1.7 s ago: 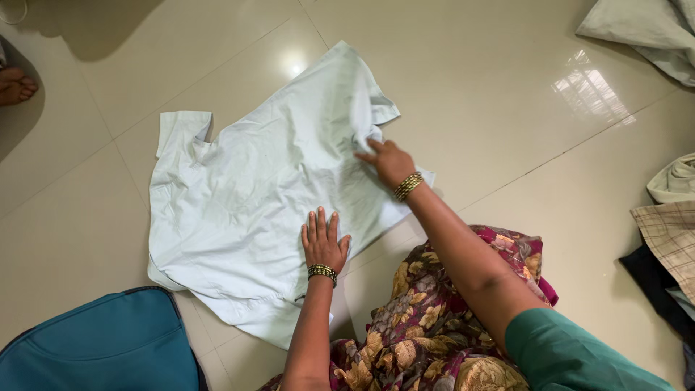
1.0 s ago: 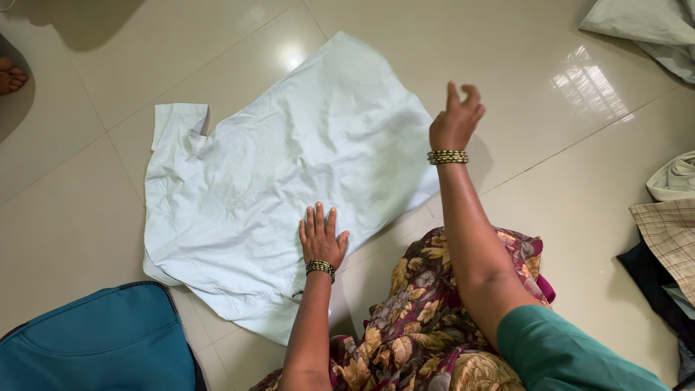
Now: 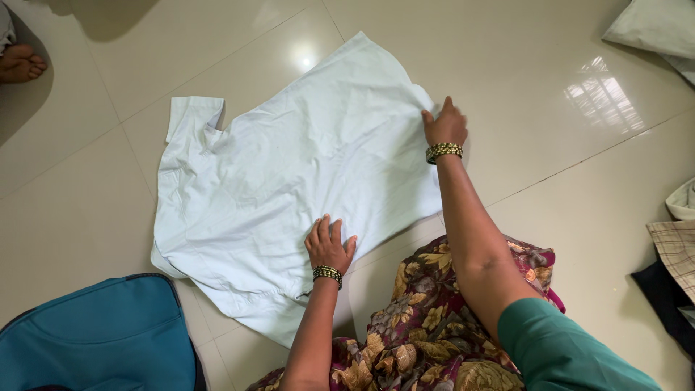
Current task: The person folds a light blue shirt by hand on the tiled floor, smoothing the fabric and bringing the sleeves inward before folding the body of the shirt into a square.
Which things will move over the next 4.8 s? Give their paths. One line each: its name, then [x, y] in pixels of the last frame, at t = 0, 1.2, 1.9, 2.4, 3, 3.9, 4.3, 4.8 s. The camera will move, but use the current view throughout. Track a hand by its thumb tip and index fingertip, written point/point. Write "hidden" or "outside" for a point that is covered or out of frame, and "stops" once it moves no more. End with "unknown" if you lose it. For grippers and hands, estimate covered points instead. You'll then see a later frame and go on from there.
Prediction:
light blue shirt: [299, 185] [300, 188] [300, 186] [301, 187] [309, 190] [301, 169] [322, 162] [312, 169]
left hand: [353, 237]/[339, 221] [355, 240]/[340, 223] [354, 238]/[340, 221] [355, 238]/[341, 222] [360, 242]/[346, 223] [359, 198]/[336, 181] [386, 208]/[359, 190] [323, 243]/[297, 233]
right hand: [424, 116]/[445, 102] [398, 151]/[393, 140] [395, 128]/[416, 109] [430, 119]/[446, 96] [377, 156]/[381, 126] [387, 171]/[388, 144] [449, 154]/[477, 135] [363, 212]/[358, 185]

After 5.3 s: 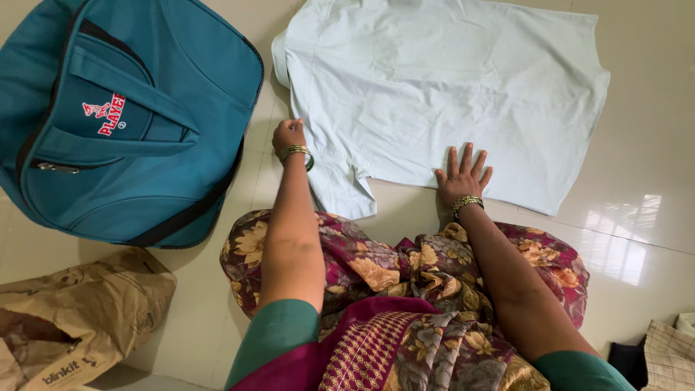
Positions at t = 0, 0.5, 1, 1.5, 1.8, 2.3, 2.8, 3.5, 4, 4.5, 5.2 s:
light blue shirt: [434, 92] [427, 89] [433, 86] [428, 83] [424, 79] [426, 80] [438, 102] [444, 116] [450, 129] [447, 119] [437, 109]
left hand: [300, 122]/[295, 125] [300, 109]/[299, 103] [333, 106]/[332, 85] [372, 114]/[373, 87] [369, 112]/[357, 83] [430, 146]/[430, 113] [414, 170]/[402, 141] [363, 193]/[357, 185] [349, 170]/[348, 169] [349, 105]/[353, 103] [447, 170]/[442, 167]
right hand: [438, 170]/[453, 147] [428, 163]/[435, 147] [333, 112]/[338, 91] [374, 118]/[384, 96] [417, 114]/[437, 92] [457, 133]/[476, 112] [503, 186]/[533, 163] [545, 221]/[553, 229] [578, 211]/[582, 209] [576, 177]/[579, 171] [515, 184]/[511, 179]

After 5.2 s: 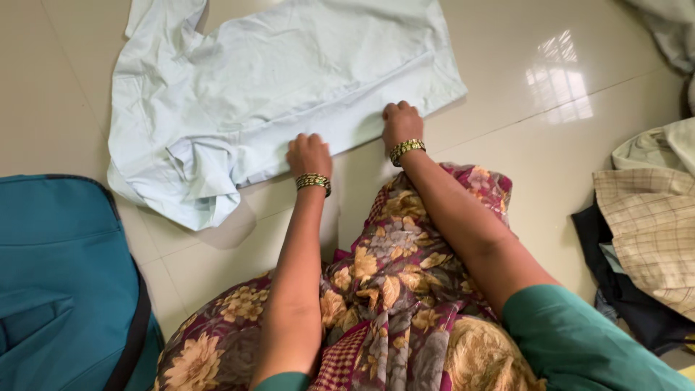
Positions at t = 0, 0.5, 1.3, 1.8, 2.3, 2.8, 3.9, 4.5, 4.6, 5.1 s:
light blue shirt: [277, 100] [280, 103] [291, 99] [292, 90] [280, 93] [282, 109] [254, 124] [265, 120] [273, 118] [271, 117]
left hand: [326, 148]/[321, 148] [339, 147]/[315, 124] [319, 178]/[296, 153] [277, 183]/[246, 162] [189, 202]/[137, 182] [173, 212]/[178, 215] [139, 165]/[129, 160] [202, 196]/[207, 197] [201, 198]/[210, 203] [185, 183]/[175, 194]
right hand: [392, 121]/[387, 118] [390, 103]/[415, 80] [380, 120]/[389, 91] [326, 173]/[327, 134] [324, 180]/[326, 140] [315, 179]/[316, 162] [206, 150]/[201, 146] [185, 153]/[174, 146] [189, 162]/[177, 154] [241, 168]/[245, 164]

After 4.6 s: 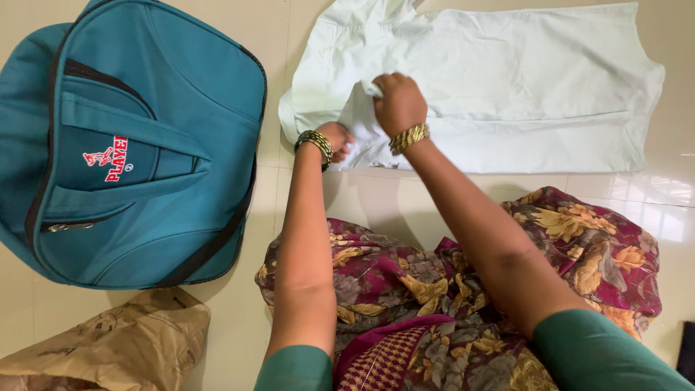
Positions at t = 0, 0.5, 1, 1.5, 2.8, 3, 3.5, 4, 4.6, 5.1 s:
light blue shirt: [470, 91] [464, 89] [461, 89] [464, 87] [470, 89] [470, 89] [465, 96] [471, 100] [447, 113] [447, 130]
left hand: [345, 135]/[349, 144] [343, 115]/[329, 121] [330, 114]/[329, 103] [334, 116]/[330, 99] [322, 104]/[320, 107] [373, 122]/[373, 122] [367, 122]/[362, 130] [380, 149]/[367, 127] [395, 148]/[383, 140] [389, 65]/[390, 47]
right hand: [379, 97]/[374, 85] [407, 124]/[411, 122] [399, 119]/[394, 113] [393, 132]/[394, 109] [406, 135]/[405, 126] [403, 133]/[402, 119] [367, 149]/[367, 127] [426, 155]/[436, 127] [423, 173]/[426, 150] [523, 151]/[538, 145]

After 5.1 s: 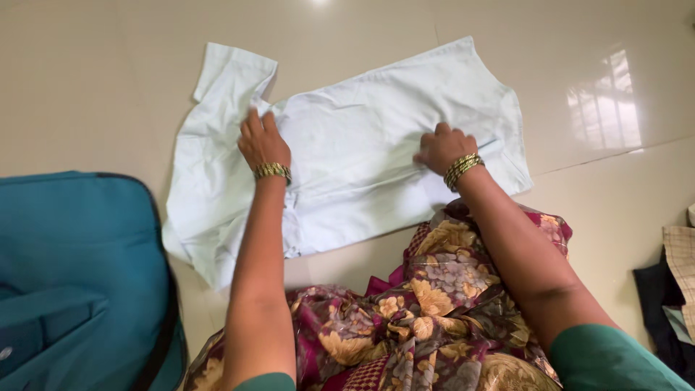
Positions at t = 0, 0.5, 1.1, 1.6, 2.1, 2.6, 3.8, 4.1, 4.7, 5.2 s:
light blue shirt: [347, 163] [345, 157] [351, 182] [348, 179] [346, 179] [350, 175] [353, 165] stops
left hand: [275, 128]/[269, 114] [230, 98]/[227, 91] [246, 194]/[243, 198] [291, 198]/[281, 203] [291, 166]/[283, 154] [274, 161]/[267, 156] [377, 152]/[361, 128] [368, 143]/[345, 124] [394, 139]/[375, 111] [388, 142]/[367, 115]
right hand: [418, 157]/[430, 146] [446, 47]/[433, 25] [476, 108]/[471, 110] [482, 111]/[479, 102] [471, 82]/[478, 83] [498, 60]/[506, 68] [389, 137]/[392, 108] [415, 120]/[423, 95] [438, 98]/[463, 68] [391, 137]/[391, 109]

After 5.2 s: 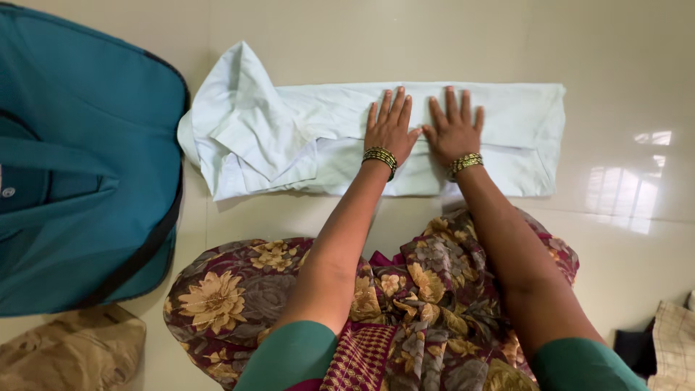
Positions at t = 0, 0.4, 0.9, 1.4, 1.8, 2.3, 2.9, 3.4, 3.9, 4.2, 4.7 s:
light blue shirt: [371, 139] [372, 138] [368, 137] [361, 129] [354, 129] [347, 144] [370, 136] [392, 140] stops
left hand: [419, 131]/[408, 95] [347, 120]/[319, 92] [319, 119]/[315, 96] [328, 110]/[313, 86] [352, 115]/[339, 83] [405, 126]/[396, 96] [394, 126]/[375, 94] [278, 95]/[245, 66] [260, 83]/[250, 88] [262, 137]/[248, 117] [226, 77]/[254, 114]
right hand: [424, 127]/[434, 98] [431, 120]/[444, 91] [325, 131]/[317, 109] [375, 107]/[391, 80] [381, 111]/[389, 82] [407, 121]/[414, 93] [488, 104]/[520, 81] [423, 123]/[439, 91] [424, 125]/[439, 96] stops

